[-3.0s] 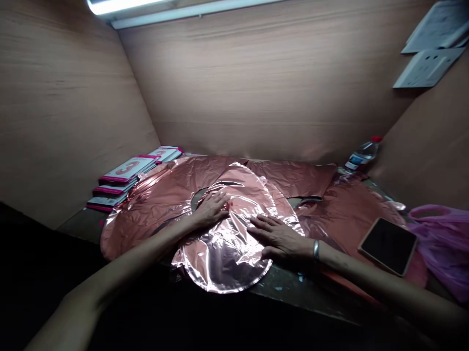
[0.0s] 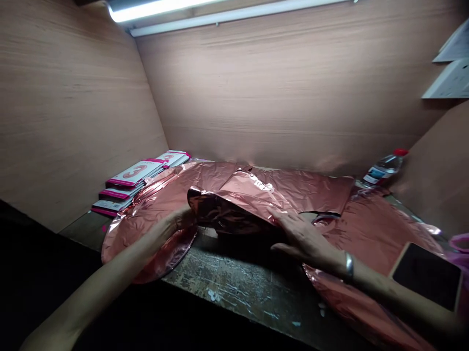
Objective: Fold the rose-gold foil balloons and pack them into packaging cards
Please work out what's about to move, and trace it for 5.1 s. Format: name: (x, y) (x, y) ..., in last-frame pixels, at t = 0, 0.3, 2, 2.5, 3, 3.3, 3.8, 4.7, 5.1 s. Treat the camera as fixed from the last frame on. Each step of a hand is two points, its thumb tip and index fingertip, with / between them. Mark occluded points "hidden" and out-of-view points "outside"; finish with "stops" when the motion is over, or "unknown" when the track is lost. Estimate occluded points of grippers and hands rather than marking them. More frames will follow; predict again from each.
rose-gold foil balloon: (238, 205) (234, 211) (240, 242) (237, 240) (239, 240) (243, 236) (252, 229) (250, 232) (245, 230)
right hand: (274, 241)/(266, 216) (281, 237)/(262, 218) (296, 265)/(277, 230) (267, 220)/(276, 218) (271, 216)/(276, 216) (274, 208)/(280, 213) (278, 204)/(284, 208) (274, 205)/(282, 209) (276, 206)/(281, 211)

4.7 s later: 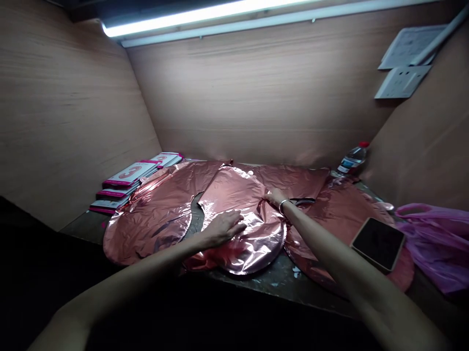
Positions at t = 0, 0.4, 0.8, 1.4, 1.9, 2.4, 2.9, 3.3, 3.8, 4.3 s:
left hand: (245, 226)/(245, 223) (238, 189)/(236, 183) (233, 181)/(230, 178) (230, 186)/(225, 179) (230, 187)/(226, 179) (230, 187)/(226, 179) (229, 186)/(226, 178) (218, 221)/(225, 211) (187, 270)/(197, 246) (197, 233)/(200, 237)
right hand: (260, 196)/(267, 199) (262, 196)/(267, 200) (263, 196)/(268, 202) (239, 180)/(237, 175) (234, 175)/(233, 169) (228, 170)/(228, 166) (253, 214)/(244, 201) (271, 253)/(257, 226) (269, 255)/(255, 228) (272, 263)/(255, 226)

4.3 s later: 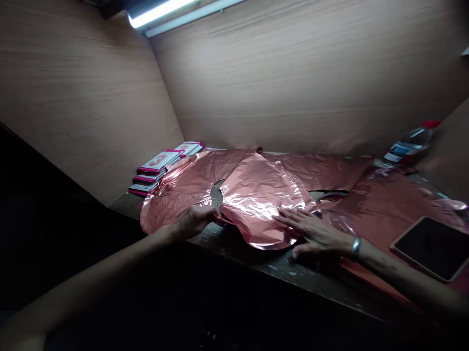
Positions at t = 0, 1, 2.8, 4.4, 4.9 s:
rose-gold foil balloon: (260, 202) (263, 182) (251, 212) (250, 194) (249, 194)
left hand: (216, 218)/(220, 221) (239, 141)/(238, 142) (237, 171)/(242, 181) (215, 194)/(207, 190) (256, 214)/(257, 196)
right hand: (292, 254)/(275, 216) (286, 209)/(287, 215) (281, 226)/(275, 228) (254, 188)/(260, 189) (254, 186)/(258, 190)

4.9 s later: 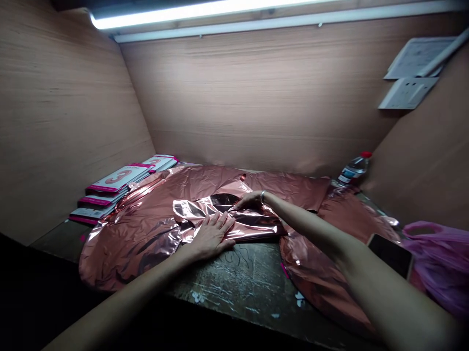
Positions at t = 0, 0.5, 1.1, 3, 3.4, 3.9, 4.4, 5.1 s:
rose-gold foil balloon: (227, 216) (228, 214) (226, 212) (237, 237) (239, 235) (236, 244) stops
left hand: (235, 241)/(236, 219) (236, 242)/(234, 220) (207, 246)/(223, 227) (231, 233)/(229, 222) (231, 232)/(228, 215) (234, 235)/(226, 210) (218, 224)/(222, 209) (213, 219)/(218, 217)
right hand: (232, 207)/(236, 211) (247, 216)/(244, 201) (244, 240)/(237, 224) (227, 194)/(230, 195) (223, 190)/(228, 194) (230, 219)/(223, 214) (232, 226)/(223, 223) (222, 216)/(221, 196)

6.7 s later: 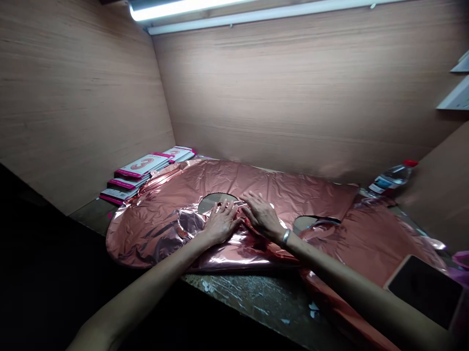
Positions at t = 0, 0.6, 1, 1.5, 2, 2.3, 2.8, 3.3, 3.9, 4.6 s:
rose-gold foil balloon: (242, 242) (238, 237) (235, 239) (240, 239) (242, 220) (241, 216) stops
left hand: (239, 220)/(239, 208) (238, 218)/(235, 205) (238, 230)/(236, 207) (228, 259)/(240, 241) (231, 217)/(233, 220) (235, 205)/(233, 207) (235, 202)/(231, 205) (246, 224)/(245, 204) (247, 228)/(241, 209) (227, 204)/(223, 203)
right hand: (239, 209)/(235, 200) (240, 216)/(238, 204) (235, 227)/(231, 211) (237, 219)/(232, 219) unknown

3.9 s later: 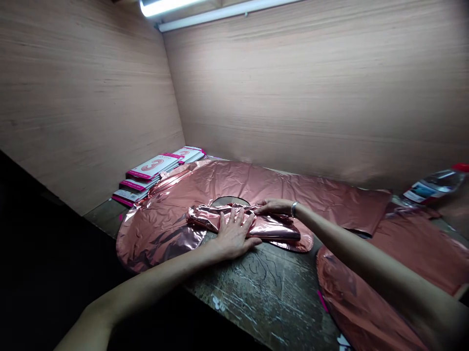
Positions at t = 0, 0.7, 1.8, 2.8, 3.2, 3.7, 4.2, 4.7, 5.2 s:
rose-gold foil balloon: (248, 225) (250, 225) (245, 222) (239, 221) (239, 222) (241, 222) (237, 230) (246, 242) (253, 301)
left hand: (261, 238)/(254, 215) (239, 209)/(234, 207) (251, 229)/(254, 214) (224, 225)/(219, 207) (232, 239)/(228, 218) (238, 220)/(238, 206) (234, 223)/(241, 219) (237, 234)/(236, 239) (232, 284)/(239, 293)
right hand: (254, 215)/(251, 216) (254, 213)/(252, 213) (250, 220)/(250, 206) (256, 218)/(261, 206) (256, 219)/(260, 207) (255, 220)/(259, 208) (259, 221)/(265, 198) (278, 308)/(263, 257) (267, 265)/(254, 267)

